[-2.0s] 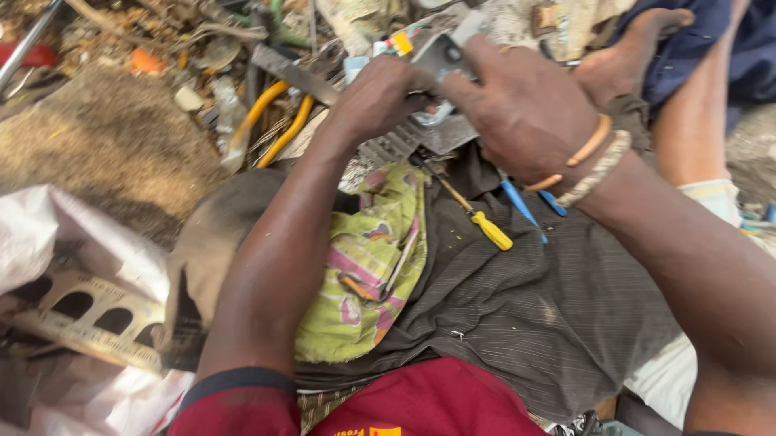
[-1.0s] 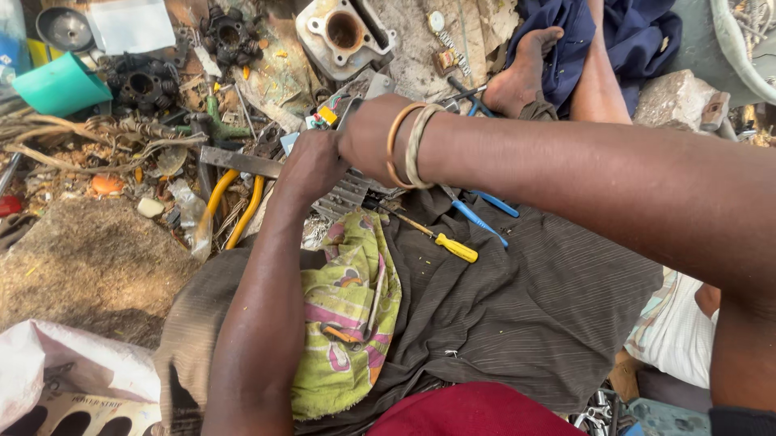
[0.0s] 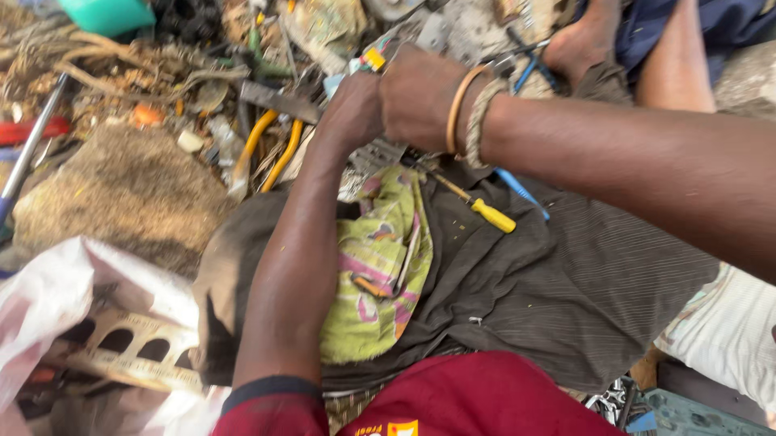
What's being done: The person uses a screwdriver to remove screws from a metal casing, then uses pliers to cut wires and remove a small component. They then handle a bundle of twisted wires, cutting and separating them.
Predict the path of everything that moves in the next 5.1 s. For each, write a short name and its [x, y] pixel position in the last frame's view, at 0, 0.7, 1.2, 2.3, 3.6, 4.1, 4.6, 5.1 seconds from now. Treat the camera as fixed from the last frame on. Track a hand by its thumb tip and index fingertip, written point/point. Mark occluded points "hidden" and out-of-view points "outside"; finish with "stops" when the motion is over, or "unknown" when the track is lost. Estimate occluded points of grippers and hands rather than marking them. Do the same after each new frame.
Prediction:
green-handled screwdriver: hidden [426, 97] hidden [489, 138] [530, 165] [479, 190] [489, 201] [504, 135]
grey metal casing: [382, 148] [409, 78] [406, 86] [422, 81] [445, 89] [427, 93] stops
wired circuit board with blue and yellow components: [359, 67] [361, 66] [357, 63] [360, 67] [366, 76] [364, 90] [364, 90] [363, 73]
left hand: [399, 113]/[391, 104] [416, 112]/[415, 94] [388, 125]/[392, 99] [396, 108]/[396, 91] [438, 123]/[437, 100] [456, 188]/[459, 182] [439, 172]/[434, 171] [400, 116]/[414, 92]
right hand: [413, 124]/[426, 115] [433, 112]/[441, 86] [429, 115]/[420, 104] [509, 139]/[521, 139] [548, 179]/[552, 169] [501, 196]/[495, 195] [490, 210]/[495, 194] [512, 149]/[533, 136]

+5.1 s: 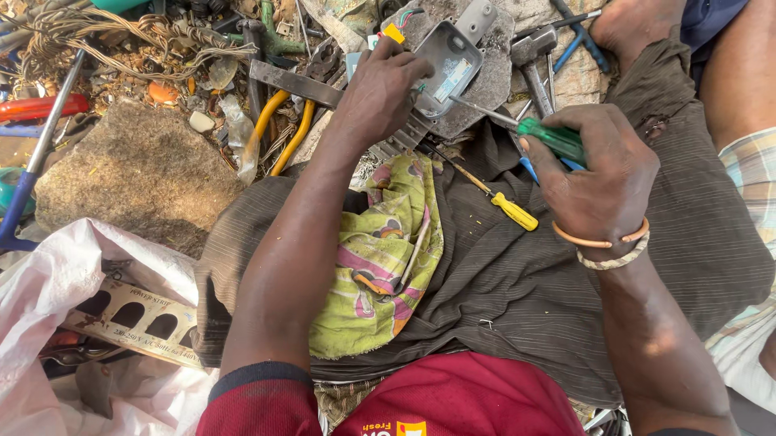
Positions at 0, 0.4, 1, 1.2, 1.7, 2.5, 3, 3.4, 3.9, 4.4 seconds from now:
green-handled screwdriver: [521, 125] [476, 105] [443, 93] hidden hidden hidden hidden hidden hidden [453, 78]
grey metal casing: [444, 68] [445, 63] [441, 58] [435, 56] [444, 58] [442, 49] [442, 51] [443, 55] stops
wired circuit board with blue and yellow components: [376, 46] [376, 45] [373, 42] [377, 46] [371, 49] [377, 43] [377, 43] [377, 43] [377, 37] [380, 27]
left hand: [415, 95]/[432, 68] [414, 91]/[433, 89] [431, 101]/[442, 90] [417, 100]/[426, 94] [399, 103]/[394, 89] [407, 106]/[424, 91] [403, 119]/[419, 97] [402, 115]/[420, 93] [413, 111]/[413, 102] [416, 116]/[415, 104]
right hand: [530, 141]/[555, 128] [481, 113]/[501, 103] [448, 105]/[449, 76] [420, 102]/[452, 67] [418, 112]/[433, 89] [435, 65]/[422, 88] [415, 74]/[411, 96] [430, 37]/[408, 58] [410, 81]/[406, 105] [413, 64]/[415, 86]

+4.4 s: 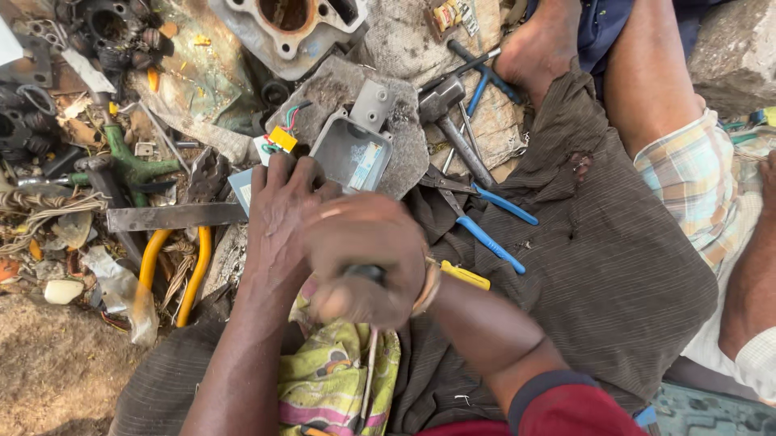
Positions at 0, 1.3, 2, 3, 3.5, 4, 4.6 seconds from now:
green-handled screwdriver: [364, 274] hidden hidden [334, 239] [367, 223] [358, 212] [394, 197]
grey metal casing: [352, 155] [349, 155] [350, 150] [350, 158] [361, 147] [369, 148] [371, 144]
wired circuit board with blue and yellow components: [267, 150] [272, 169] [272, 169] [256, 162] [246, 165] [242, 187] [249, 163]
left hand: [338, 214]/[334, 199] [323, 236]/[343, 206] [321, 235]/[327, 200] [320, 192]/[323, 172] [330, 185]/[332, 172] [331, 189]/[343, 171] [332, 181]/[342, 168]
right hand: [306, 293]/[320, 281] [364, 253]/[346, 260] [306, 252]/[326, 269] [392, 258]/[345, 235] [411, 239]/[389, 209] [421, 239]/[391, 217] [391, 210]/[424, 179]

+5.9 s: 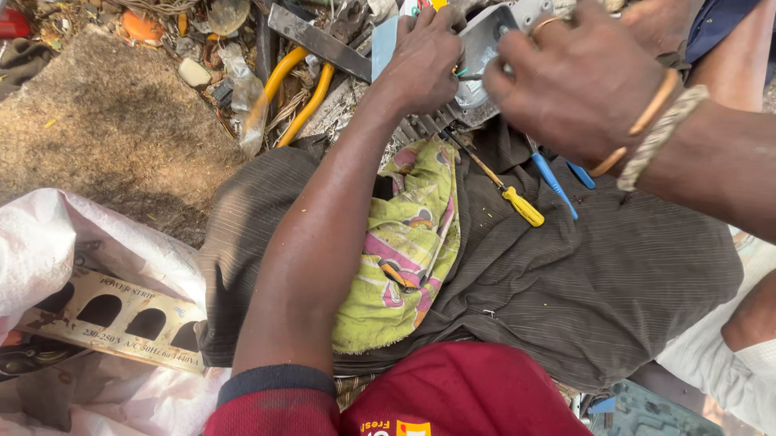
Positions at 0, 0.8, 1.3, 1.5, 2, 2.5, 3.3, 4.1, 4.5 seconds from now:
green-handled screwdriver: [475, 78] [493, 84] [535, 94] [535, 97] [525, 98] [537, 94] [604, 76] [517, 145] [519, 127]
grey metal casing: [483, 51] [488, 57] [488, 58] [486, 60] [486, 60] [487, 59] [488, 63] [482, 71] [483, 76]
wired circuit board with blue and yellow components: [403, 17] [389, 34] [388, 35] [387, 38] [388, 37] [387, 38] [389, 40] [404, 38] [414, 34]
left hand: [437, 82]/[445, 71] [438, 82]/[450, 71] [439, 78]/[454, 65] [436, 82]/[450, 71] [435, 80]/[449, 70] [436, 81]/[450, 68] [446, 71]/[453, 59] [455, 76]/[447, 64] [457, 75]/[449, 59]
right hand: [523, 93]/[518, 62] [528, 111]/[538, 74] [549, 115]/[594, 102] [536, 112]/[577, 101] [546, 120]/[578, 87] [554, 123]/[591, 107] [630, 113]/[641, 97] [502, 160]/[520, 163] [506, 142]/[521, 146]

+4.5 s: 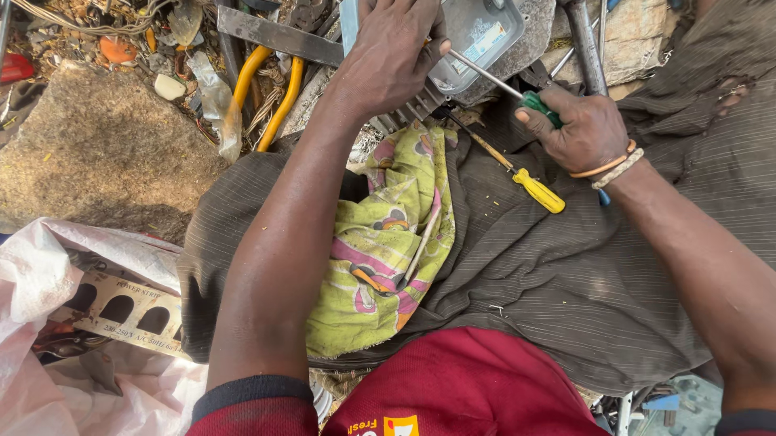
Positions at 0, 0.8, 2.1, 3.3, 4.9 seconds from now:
green-handled screwdriver: [525, 99] [522, 203] [476, 191] stops
blue-handled cutting pliers: [603, 194] [603, 194] [629, 128] [525, 102] [511, 94]
wired circuit board with blue and yellow components: [350, 19] outside outside outside [428, 44]
left hand: [447, 44]/[434, 27] [433, 52]/[432, 41] [431, 53]/[435, 19] [445, 35]/[440, 4] [427, 12]/outside
right hand: [517, 116]/[541, 118] [515, 219]/[533, 209] [609, 232]/[565, 119] [549, 160]/[551, 70] [523, 133]/[530, 70]

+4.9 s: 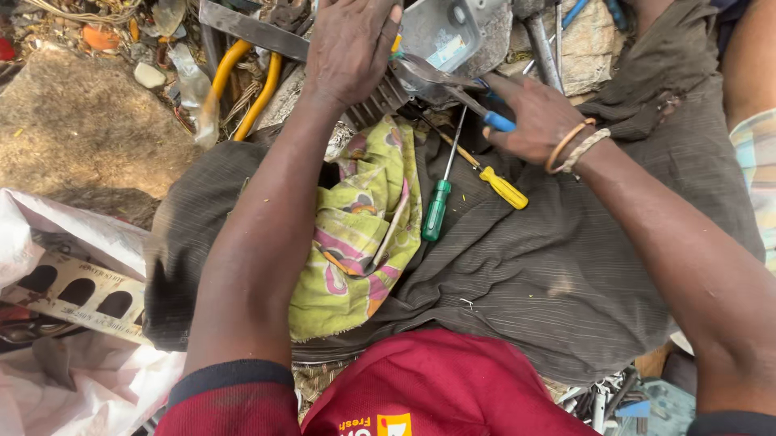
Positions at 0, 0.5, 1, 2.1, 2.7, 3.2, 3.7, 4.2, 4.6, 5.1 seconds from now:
blue-handled cutting pliers: [475, 97] [492, 86] [482, 111] [595, 106] [560, 96] stops
grey metal casing: [439, 36] [438, 40] [436, 44] [425, 46] [404, 61] [417, 59] [410, 85] [417, 104] [417, 78] [418, 77]
wired circuit board with blue and yellow components: [395, 44] [355, 31] [314, 19] outside outside outside [346, 32] [344, 42] [351, 30] [347, 22]
right hand: [488, 133]/[493, 76] [513, 121]/[517, 50] [483, 145]/[498, 144] [561, 134]/[572, 113] [532, 125]/[575, 92] [502, 104]/[549, 54] [434, 94]/[475, 59] [443, 96]/[468, 93] [454, 68]/[480, 65] [445, 58]/[472, 49]

